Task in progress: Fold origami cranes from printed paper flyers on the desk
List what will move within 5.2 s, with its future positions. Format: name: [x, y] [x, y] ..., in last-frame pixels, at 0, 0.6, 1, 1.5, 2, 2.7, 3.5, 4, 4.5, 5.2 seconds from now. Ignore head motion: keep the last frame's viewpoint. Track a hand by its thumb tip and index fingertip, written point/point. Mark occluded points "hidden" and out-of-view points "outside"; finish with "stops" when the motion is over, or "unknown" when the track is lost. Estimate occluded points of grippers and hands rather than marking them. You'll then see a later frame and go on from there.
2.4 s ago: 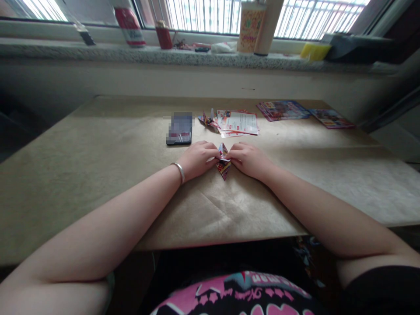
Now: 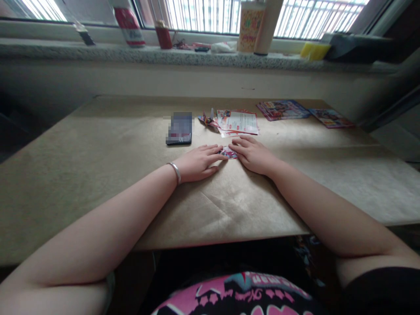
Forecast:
left hand: [218, 168]/[227, 158] [220, 169]/[228, 155] [220, 170]/[228, 155] [221, 170]/[231, 156] [225, 171]/[231, 157] [226, 169]/[231, 159] [224, 172]/[228, 153] [211, 164]/[212, 160] [224, 162]/[227, 160] [224, 161]/[219, 159]
right hand: [236, 154]/[228, 146] [231, 158]/[225, 157] [233, 157]/[231, 156] [243, 153]/[240, 154] [234, 156]/[229, 156] [247, 151]/[246, 153] [234, 157]/[231, 158] [231, 160]/[226, 156] [230, 159]/[229, 159] [230, 159]/[229, 160]

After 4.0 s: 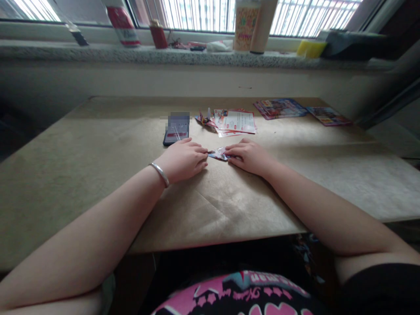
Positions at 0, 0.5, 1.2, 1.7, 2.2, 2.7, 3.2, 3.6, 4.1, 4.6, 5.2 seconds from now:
left hand: [208, 164]/[209, 160] [221, 162]/[224, 160] [222, 161]/[216, 159] [220, 158]/[215, 160] [220, 157]/[214, 161] [221, 155]/[215, 158] [221, 156]/[220, 155] [219, 159]/[219, 162] [216, 160]/[223, 161] stops

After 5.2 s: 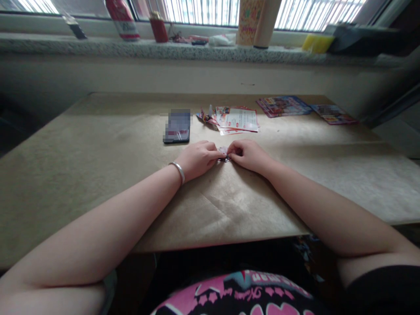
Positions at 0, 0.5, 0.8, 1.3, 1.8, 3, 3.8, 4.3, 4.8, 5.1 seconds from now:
left hand: [218, 158]/[224, 159] [217, 158]/[222, 160] [217, 158]/[223, 159] [218, 158]/[224, 160] [214, 160]/[217, 162] [210, 161]/[216, 161] [220, 161]/[220, 151] [217, 159]/[225, 154] [223, 160]/[218, 161] [222, 159]/[217, 161]
right hand: [230, 155]/[228, 156] [231, 157]/[228, 158] [232, 158]/[228, 158] [233, 159]/[228, 160] [234, 159]/[230, 160] [240, 153]/[234, 155] [235, 158]/[227, 159] [227, 162]/[225, 161] stops

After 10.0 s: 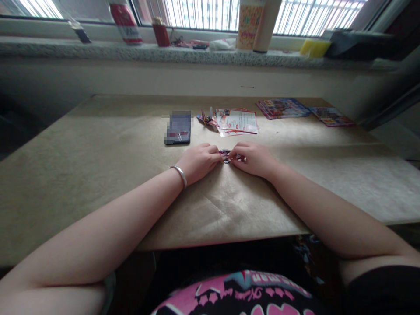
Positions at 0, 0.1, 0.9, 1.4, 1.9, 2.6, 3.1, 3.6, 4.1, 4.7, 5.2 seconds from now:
left hand: [219, 160]/[222, 162] [219, 160]/[222, 161] [217, 163]/[224, 161] [211, 163]/[222, 162] [210, 161]/[218, 164] [212, 163]/[221, 162] [214, 164]/[222, 162] [214, 163]/[223, 162] [216, 164]/[228, 161] [220, 165]/[225, 162] [221, 160]/[219, 153]

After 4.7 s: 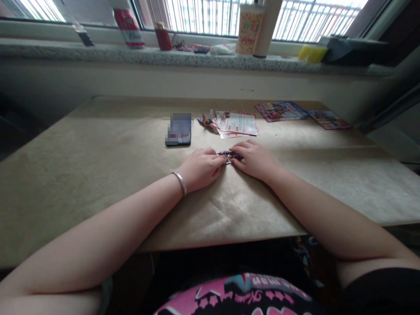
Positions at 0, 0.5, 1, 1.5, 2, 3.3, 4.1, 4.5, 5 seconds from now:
left hand: [220, 167]/[225, 164] [221, 161]/[219, 155] [220, 162]/[223, 153] [220, 163]/[225, 159] [223, 164]/[223, 164] [224, 166]/[222, 166] stops
right hand: [232, 159]/[230, 153] [231, 163]/[230, 156] [231, 164]/[227, 154] [233, 162]/[231, 162] [231, 163]/[228, 163] stops

